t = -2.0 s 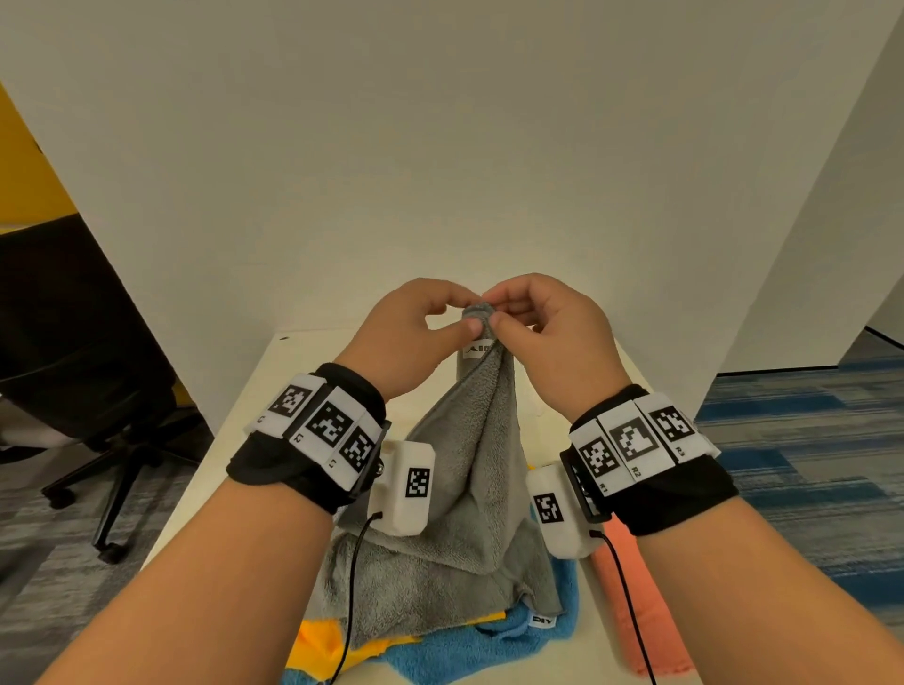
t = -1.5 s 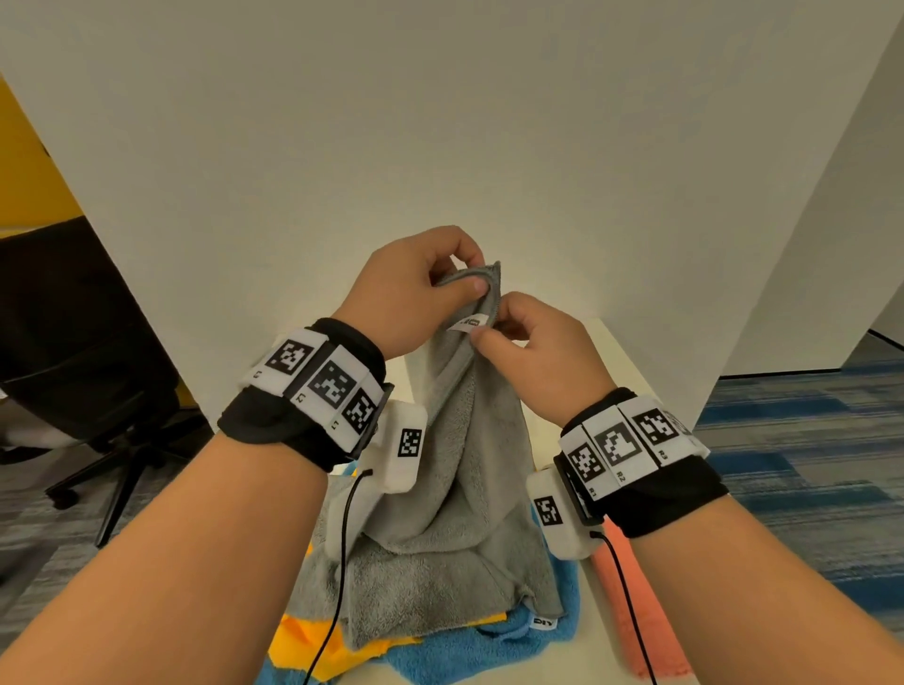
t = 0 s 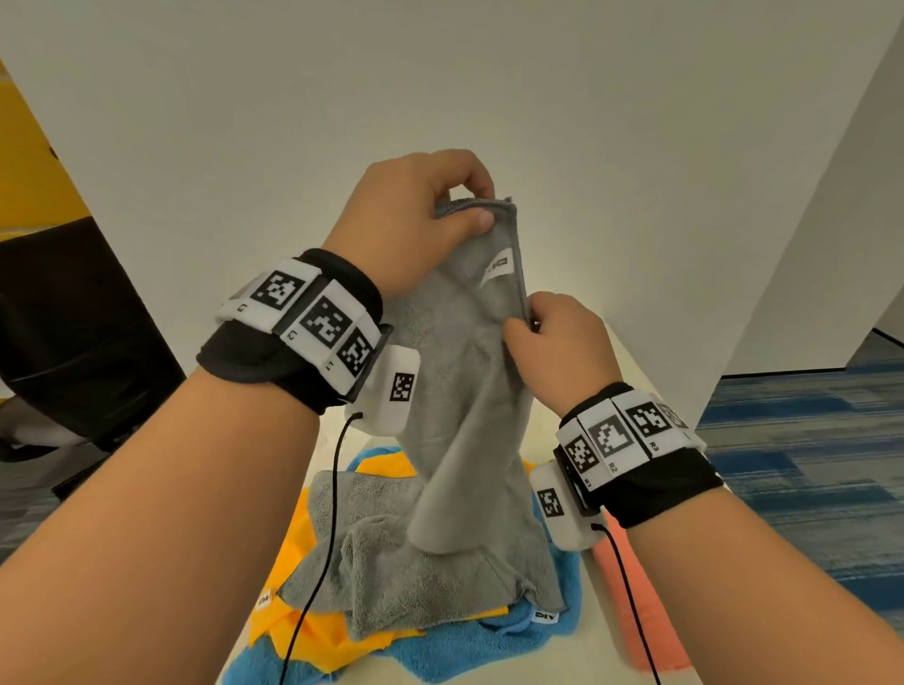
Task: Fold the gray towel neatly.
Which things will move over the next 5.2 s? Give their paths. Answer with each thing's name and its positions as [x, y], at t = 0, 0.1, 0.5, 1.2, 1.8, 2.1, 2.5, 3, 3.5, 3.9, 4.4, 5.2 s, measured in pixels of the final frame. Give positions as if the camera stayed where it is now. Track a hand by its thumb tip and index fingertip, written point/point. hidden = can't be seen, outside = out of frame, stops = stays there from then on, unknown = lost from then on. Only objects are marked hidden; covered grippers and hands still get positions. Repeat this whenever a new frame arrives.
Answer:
gray towel: [459, 374] [460, 375] [434, 371] [430, 376] [426, 369] [428, 369] [434, 373] [433, 375] [436, 376] [448, 374] [471, 397] [510, 432]
left hand: [486, 208]/[486, 198] [473, 202]/[473, 192] [442, 184]/[442, 175] [360, 198]/[358, 191] [310, 231]/[309, 228] [297, 239]/[293, 238] [287, 262]/[282, 262] [278, 267]/[271, 269] [275, 273]/[269, 279] [276, 283]/[268, 283] [316, 311]/[318, 321] [514, 361]/[500, 360]
right hand: [517, 320]/[537, 342] [520, 321]/[540, 343] [470, 388]/[482, 393] [524, 429]/[571, 433] [561, 407]/[600, 414] [571, 385]/[597, 396] [581, 373]/[608, 385] [594, 359]/[594, 364] [604, 352]/[604, 361] [619, 345]/[623, 338] [630, 330]/[627, 342] [515, 340]/[521, 340]

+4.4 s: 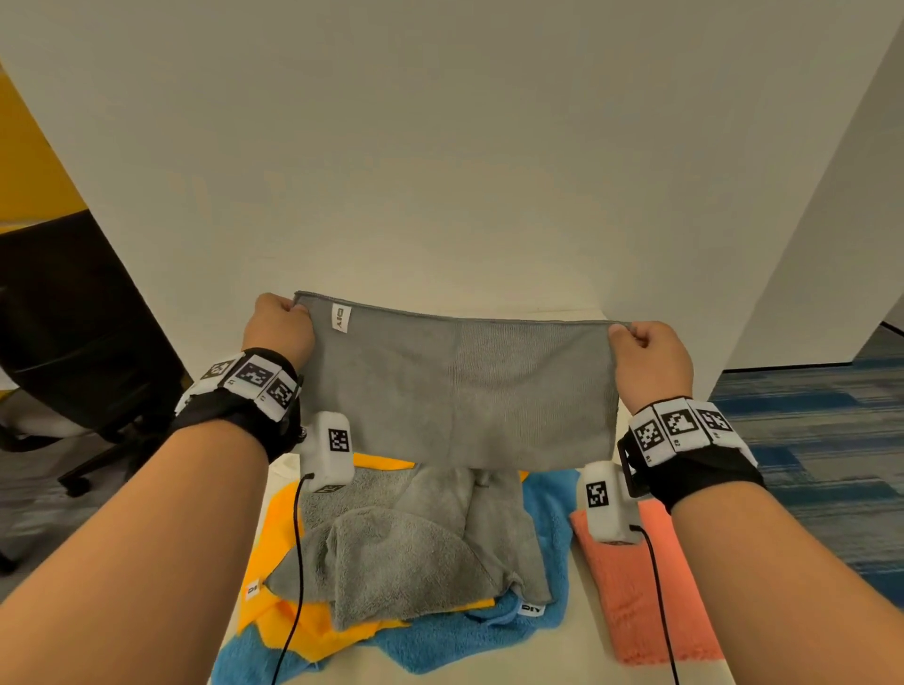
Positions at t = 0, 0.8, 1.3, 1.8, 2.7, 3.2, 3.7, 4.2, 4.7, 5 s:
gray towel: [456, 390] [491, 425] [510, 414] [513, 429] [409, 391] [398, 422] [417, 422] [502, 441] [621, 499] [649, 523]
left hand: [299, 303]/[302, 313] [496, 354]/[482, 352] [478, 363]/[508, 347] [501, 372]/[496, 356] [402, 312]/[409, 315] [402, 376]/[396, 337] [357, 350]/[348, 375] [442, 398]/[451, 387] [589, 495]/[560, 469] [594, 505]/[587, 496]
right hand: [618, 322]/[615, 335] [497, 332]/[502, 332] [510, 327]/[505, 319] [526, 354]/[512, 330] [455, 358]/[476, 329] [436, 355]/[462, 376] [488, 359]/[500, 394] [573, 379]/[578, 416] [675, 433]/[673, 460] [693, 473]/[697, 496]

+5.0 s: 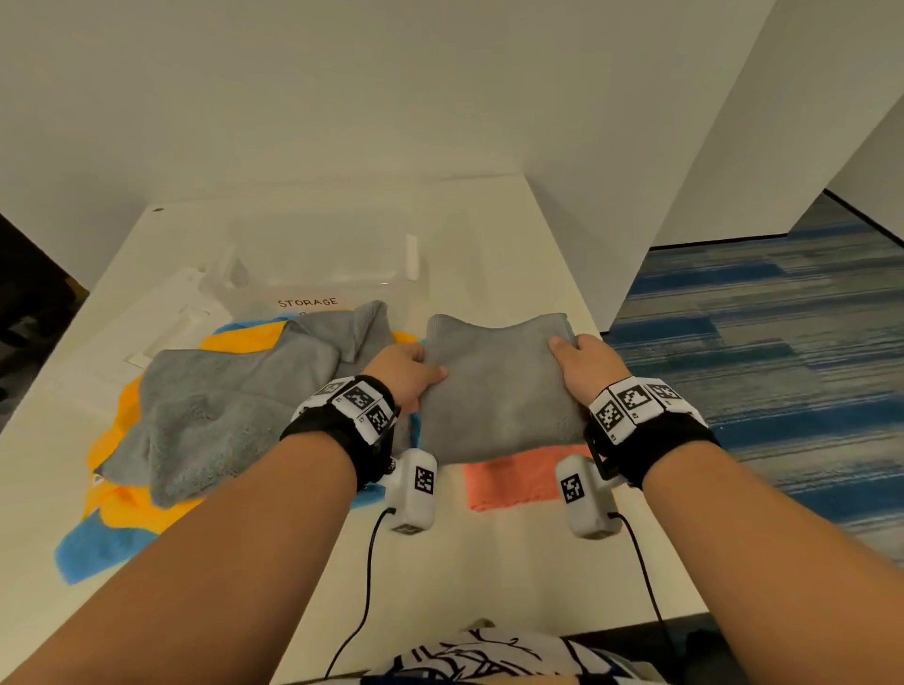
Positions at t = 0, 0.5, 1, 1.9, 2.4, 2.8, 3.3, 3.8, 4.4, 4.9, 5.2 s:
gray towel: [500, 387] [528, 416] [545, 432] [544, 434] [544, 425] [545, 424] [542, 428] [409, 432] stops
gray towel: [226, 410] [226, 410] [226, 410] [226, 410] [226, 410] [226, 410] [226, 410] [226, 410] [231, 418] [185, 416] [101, 411]
left hand: [451, 373]/[446, 365] [473, 444]/[458, 415] [474, 459]/[452, 415] [485, 474]/[468, 411] [498, 457]/[506, 446] [505, 512]/[513, 501] [503, 514]/[507, 504] [477, 451]/[475, 448] [283, 393]/[269, 375] [247, 367]/[248, 355] [212, 307]/[216, 286]
right hand: [554, 336]/[561, 359] [560, 410]/[575, 408] [584, 442]/[607, 431] [581, 465]/[608, 453] [577, 442]/[618, 446] [596, 455]/[624, 471] [564, 469]/[575, 466] [597, 424]/[595, 414] [419, 373]/[436, 389] [297, 352]/[317, 360] [270, 264]/[287, 276]

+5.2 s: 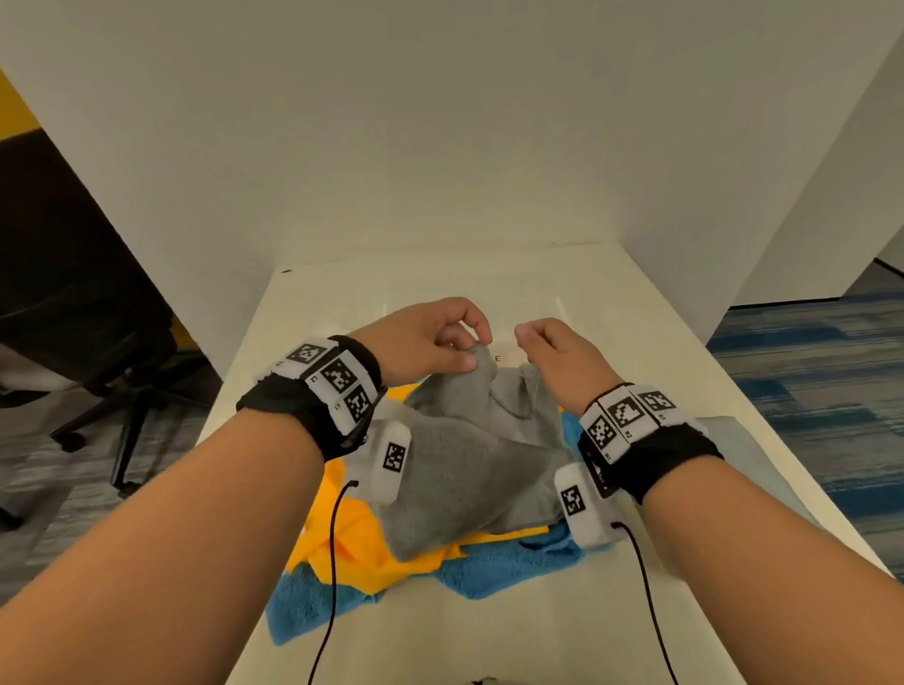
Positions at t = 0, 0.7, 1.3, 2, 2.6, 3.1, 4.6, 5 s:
gray towel: [459, 459] [497, 335] [554, 291] [561, 318] [538, 194] [544, 343] [570, 368] [573, 371]
left hand: [476, 362]/[488, 343] [515, 169]/[518, 150] [550, 142]/[524, 180] [432, 54]/[423, 91] outside [374, 119]/[374, 147] [542, 202]/[570, 209] [548, 249]/[560, 205]
right hand: [518, 323]/[514, 333] [556, 235]/[568, 244] [634, 146]/[626, 143] [623, 194]/[626, 212] [791, 91]/[783, 115] [714, 161]/[730, 156] [575, 203]/[578, 178] [600, 186]/[591, 164]

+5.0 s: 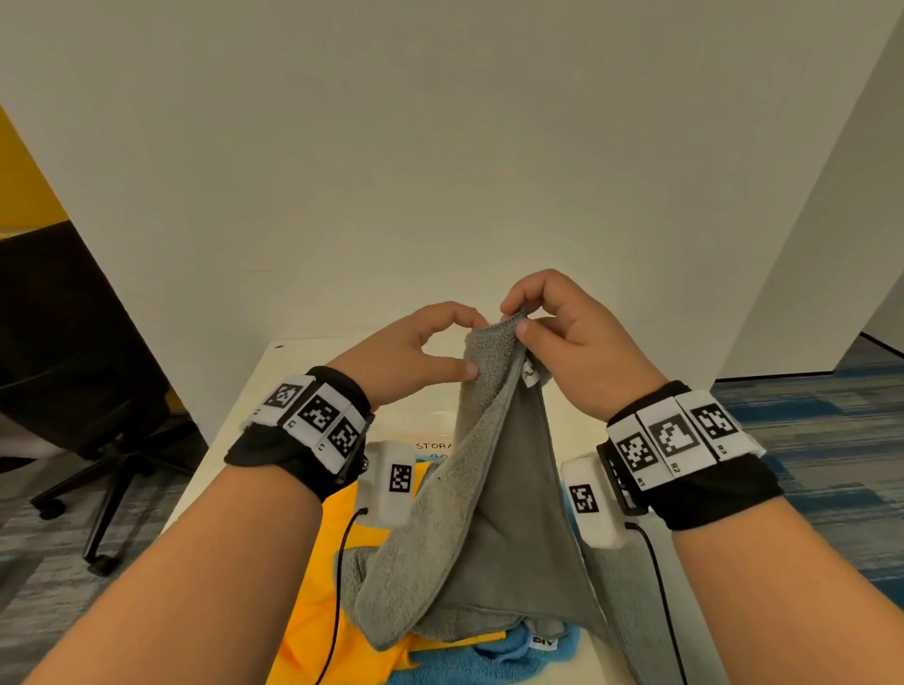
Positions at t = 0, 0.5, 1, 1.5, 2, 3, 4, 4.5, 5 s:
gray towel: [487, 494] [519, 440] [542, 397] [482, 445] [452, 416] [439, 392] [408, 354] [411, 362] [416, 368]
left hand: [481, 369]/[492, 332] [443, 318]/[429, 328] [490, 304]/[486, 278] [490, 315]/[499, 325] [463, 270]/[484, 270] [455, 234]/[482, 224] [406, 192]/[430, 182] [381, 196]/[403, 183] [330, 223]/[343, 215]
right hand: [520, 321]/[504, 310] [584, 272]/[593, 256] [550, 281]/[564, 256] [505, 320]/[519, 306] [484, 343]/[496, 324] [463, 371]/[475, 373] [463, 465]/[456, 460] [498, 446]/[539, 461] [560, 405]/[591, 435]

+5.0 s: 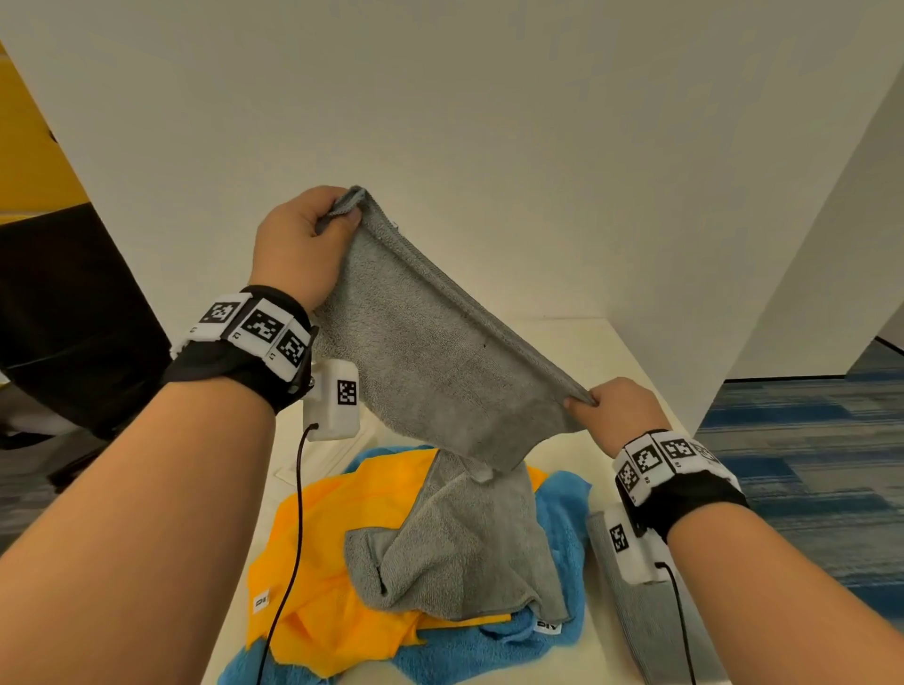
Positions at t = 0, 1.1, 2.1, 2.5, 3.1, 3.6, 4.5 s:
gray towel: [431, 353] [450, 355] [454, 352] [455, 343] [466, 363] [478, 422] [501, 420]
left hand: [351, 207]/[363, 199] [299, 242]/[303, 246] [288, 255]/[289, 274] [281, 263]/[285, 280] [302, 273]/[306, 290] [385, 304]/[377, 323] [470, 343]/[498, 341]
right hand: [571, 395]/[602, 426] [600, 350]/[605, 349] [628, 327]/[638, 320] [639, 320]/[642, 320] [645, 327]/[633, 338] [598, 326]/[592, 350] [515, 325]/[499, 325]

